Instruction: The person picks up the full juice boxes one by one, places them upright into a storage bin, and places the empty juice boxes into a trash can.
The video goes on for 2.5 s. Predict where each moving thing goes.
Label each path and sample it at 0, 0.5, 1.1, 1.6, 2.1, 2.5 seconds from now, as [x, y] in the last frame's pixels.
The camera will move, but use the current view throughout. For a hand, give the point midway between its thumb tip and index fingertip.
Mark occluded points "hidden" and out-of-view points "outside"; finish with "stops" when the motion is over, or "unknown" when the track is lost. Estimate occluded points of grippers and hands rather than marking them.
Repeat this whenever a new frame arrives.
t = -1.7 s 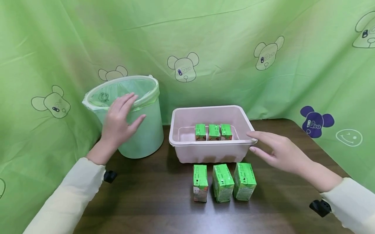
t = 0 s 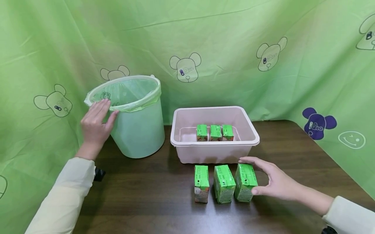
green juice box: [246, 183] [245, 183] [249, 175] [250, 159] [221, 128] hidden
right hand: [254, 174] [252, 176] [257, 168] [259, 151] [232, 123] unknown

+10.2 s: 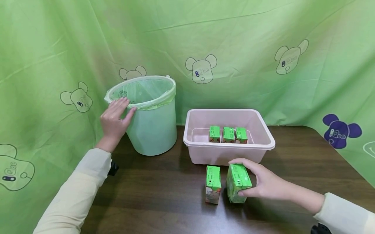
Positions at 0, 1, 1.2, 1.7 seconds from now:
green juice box: [238, 183] [233, 143] [227, 133] hidden
right hand: [243, 178] [239, 139] [233, 128] unknown

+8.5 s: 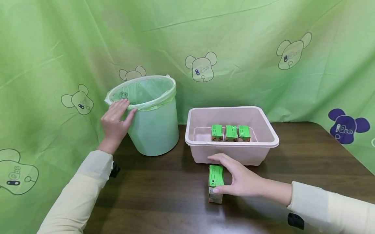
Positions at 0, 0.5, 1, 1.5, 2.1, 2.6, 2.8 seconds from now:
green and orange juice box: [216, 184] [216, 184] [216, 184] [212, 179] [199, 152] [187, 116] hidden
right hand: [220, 173] [220, 178] [219, 179] [215, 174] [205, 147] [194, 109] unknown

